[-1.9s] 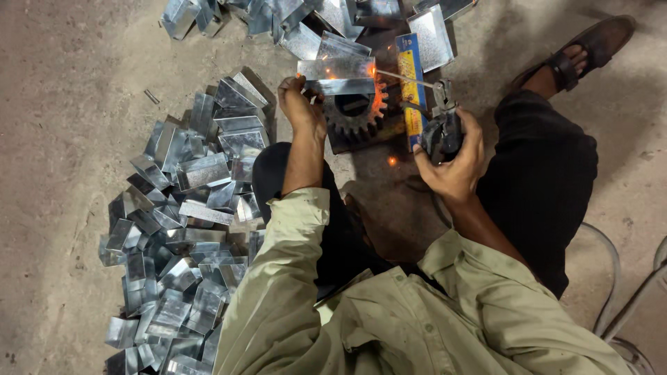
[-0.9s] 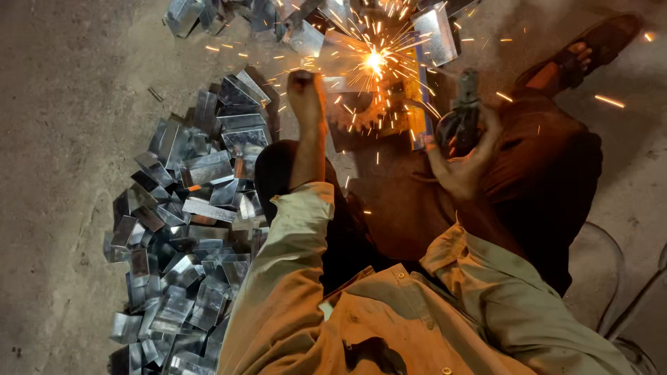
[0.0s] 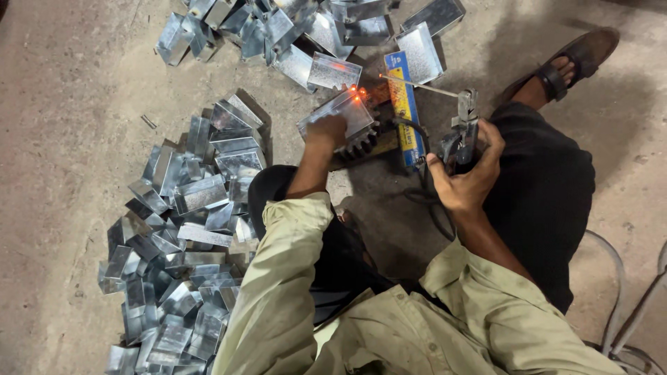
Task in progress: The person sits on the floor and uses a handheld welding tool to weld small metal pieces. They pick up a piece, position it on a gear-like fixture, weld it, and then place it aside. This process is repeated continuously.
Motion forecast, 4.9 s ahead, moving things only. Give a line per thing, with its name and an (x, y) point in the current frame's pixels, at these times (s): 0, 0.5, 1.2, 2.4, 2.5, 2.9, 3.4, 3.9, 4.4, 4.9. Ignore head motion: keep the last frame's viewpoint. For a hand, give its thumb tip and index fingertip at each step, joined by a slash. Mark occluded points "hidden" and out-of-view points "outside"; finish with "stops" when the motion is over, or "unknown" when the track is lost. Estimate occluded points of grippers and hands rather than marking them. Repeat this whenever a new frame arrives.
black welding electrode holder with rod: (463, 133) (458, 140) (454, 137) (454, 139) (456, 141) (470, 138) (468, 140) (474, 139) (458, 143) (454, 146)
folded galvanized metal piece: (338, 119) (349, 105) (348, 92) (349, 99) (349, 101) (350, 99) (352, 107) (343, 65) (337, 97) (343, 98)
left hand: (343, 135)/(339, 125) (331, 105)/(341, 97) (325, 84)/(325, 67) (316, 81)/(317, 67) (316, 82)/(318, 68) (305, 78)/(304, 58) (347, 117)/(348, 90) (342, 95)/(331, 82) (331, 91)/(324, 89) (331, 93)/(330, 101)
right hand: (430, 154)/(482, 122) (427, 159)/(476, 128) (426, 161)/(465, 126) (426, 162)/(468, 128) (426, 163)/(468, 128) (433, 159)/(484, 132) (434, 160)/(486, 130) (437, 159)/(490, 130) (429, 165)/(474, 132) (428, 168)/(470, 134)

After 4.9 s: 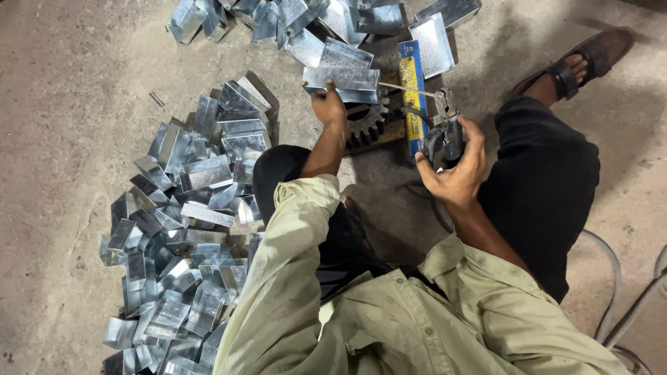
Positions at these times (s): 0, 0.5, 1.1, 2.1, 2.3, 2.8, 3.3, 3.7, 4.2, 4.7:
black welding electrode holder with rod: (446, 130) (458, 123) (452, 124) (466, 126) (469, 128) (463, 116) (446, 131) (429, 142) (457, 157) (433, 160)
folded galvanized metal piece: (341, 84) (344, 78) (342, 78) (333, 85) outside hidden hidden hidden hidden hidden
folded galvanized metal piece: hidden hidden hidden hidden hidden (300, 246) (300, 246) (307, 253) (258, 83) (347, 96)
left hand: (329, 79)/(328, 87) (303, 64)/(305, 77) (310, 63)/(309, 76) (321, 63)/(314, 66) (281, 11)/(269, 12) (256, 190)/(241, 185) (286, 294)/(282, 295) (304, 262)/(300, 257) (254, 131)/(221, 110) (342, 124)/(339, 88)
right hand: (421, 153)/(463, 119) (428, 146)/(473, 113) (424, 148)/(464, 111) (434, 144)/(483, 112) (437, 145)/(487, 114) (440, 140)/(476, 105) (433, 145)/(459, 124) (418, 167)/(441, 134) (427, 172)/(462, 145) (403, 175)/(432, 157)

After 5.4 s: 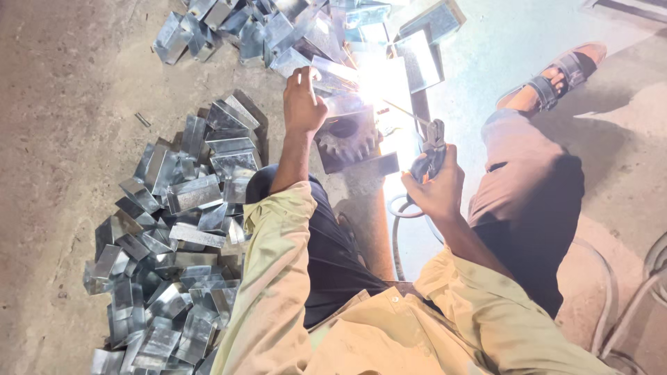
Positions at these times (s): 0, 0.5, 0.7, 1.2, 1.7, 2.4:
left hand: (315, 97)/(315, 75) (312, 98)/(315, 76) (313, 99)/(317, 78) (310, 98)/(315, 80) (334, 106)/(323, 79) (328, 103)/(316, 100)

